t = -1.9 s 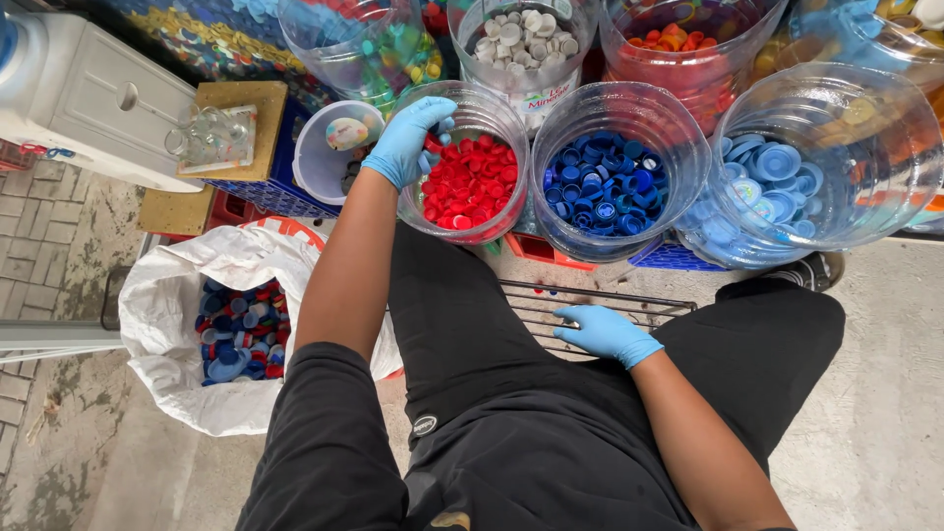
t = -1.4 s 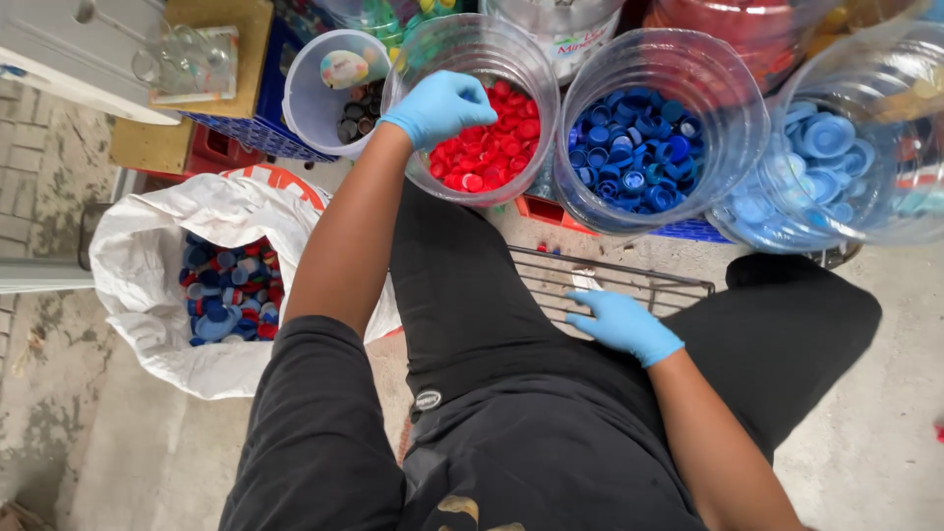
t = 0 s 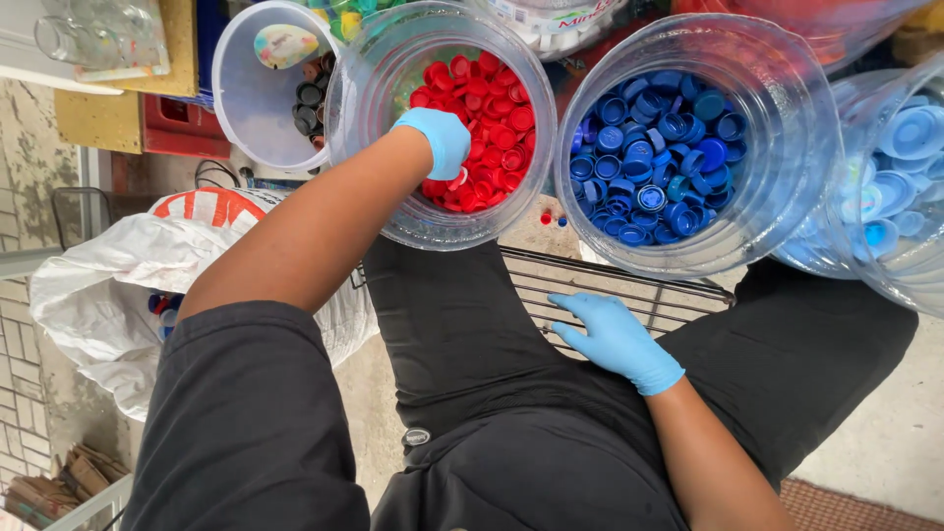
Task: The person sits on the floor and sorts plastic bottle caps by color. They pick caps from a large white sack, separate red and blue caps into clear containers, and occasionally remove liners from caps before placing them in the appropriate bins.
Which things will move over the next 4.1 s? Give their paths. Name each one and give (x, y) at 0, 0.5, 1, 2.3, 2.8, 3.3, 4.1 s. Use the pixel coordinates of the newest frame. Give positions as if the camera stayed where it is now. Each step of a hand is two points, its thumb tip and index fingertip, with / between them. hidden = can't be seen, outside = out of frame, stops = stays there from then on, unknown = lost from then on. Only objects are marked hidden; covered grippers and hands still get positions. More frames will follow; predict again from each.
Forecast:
handful of mostly blue bottle caps: hidden hidden hidden hidden (424, 164) (432, 176) (454, 203)
red and white bottle cap: (459, 177) (469, 153) (467, 135) hidden hidden hidden hidden
red bottle cap: hidden hidden hidden hidden (439, 187) (464, 208) hidden
light blue bottle cap: hidden hidden hidden hidden (426, 229) (492, 218) (645, 194)
left hand: (457, 169)/(450, 160) (453, 140)/(445, 154) (464, 132)/(449, 147) (415, 118)/(439, 133) (418, 102)/(467, 125) (418, 105)/(453, 120) (465, 175)/(469, 146)
right hand: (555, 324)/(550, 298) (557, 331)/(551, 299) (547, 322)/(530, 297) outside (423, 214)/(416, 163) (449, 211)/(453, 201) (655, 188)/(649, 162)

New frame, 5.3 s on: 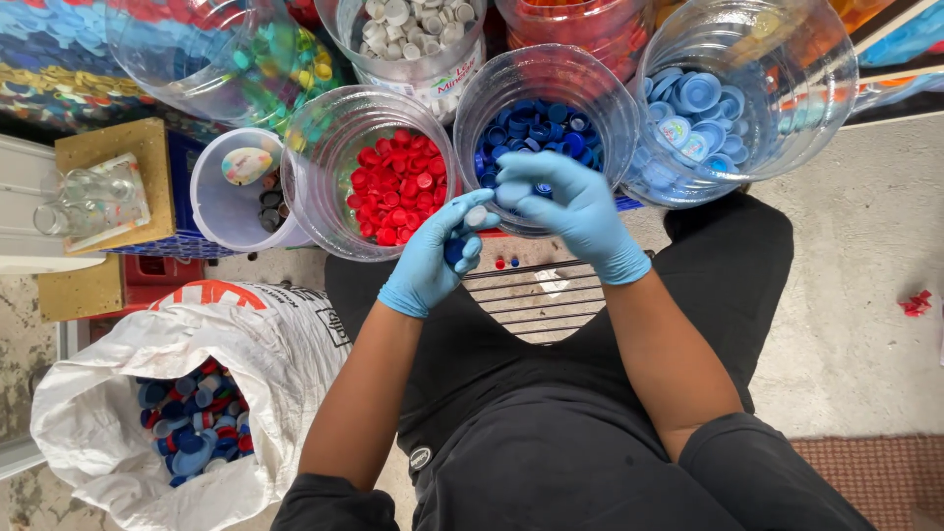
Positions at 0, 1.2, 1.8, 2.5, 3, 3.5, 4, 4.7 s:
handful of mostly blue bottle caps: (459, 243) (397, 43) (498, 93) hidden hidden hidden hidden hidden
left hand: (464, 201)/(482, 189) outside/(383, 2) (479, 33)/(490, 37) (433, 162)/(453, 110) (163, 356)/(169, 355) (264, 399)/(263, 395) (266, 414)/(263, 411) (231, 380)/(228, 376)
right hand: (513, 196)/(510, 152) (686, 143)/(656, 107) (699, 155)/(665, 125) (629, 218)/(567, 220) (493, 320)/(471, 329) (510, 296)/(497, 309) (501, 302)/(503, 305) (515, 305)/(515, 307)

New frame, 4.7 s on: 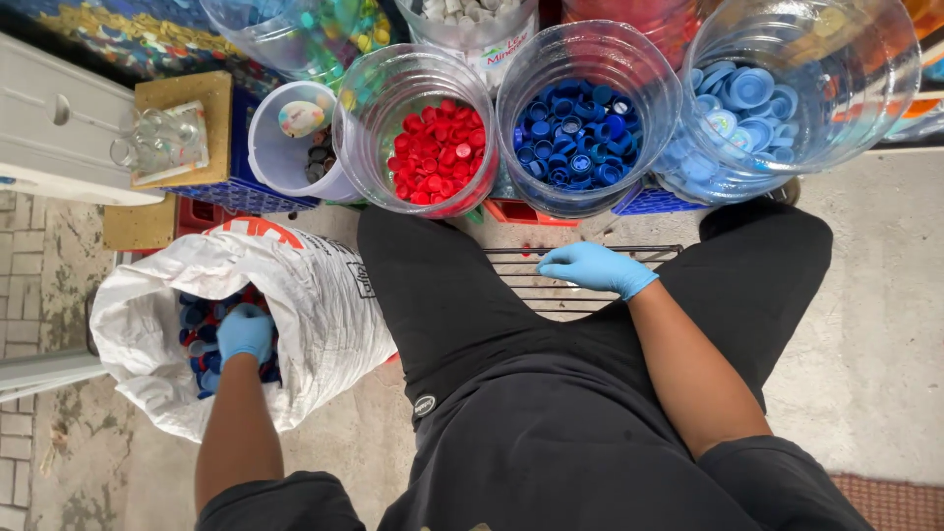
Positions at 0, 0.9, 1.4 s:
handful of mixed bottle caps: hidden (204, 306) (206, 280)
left hand: (264, 314)/(261, 311) (213, 303)/(211, 295) (214, 260)/(210, 252)

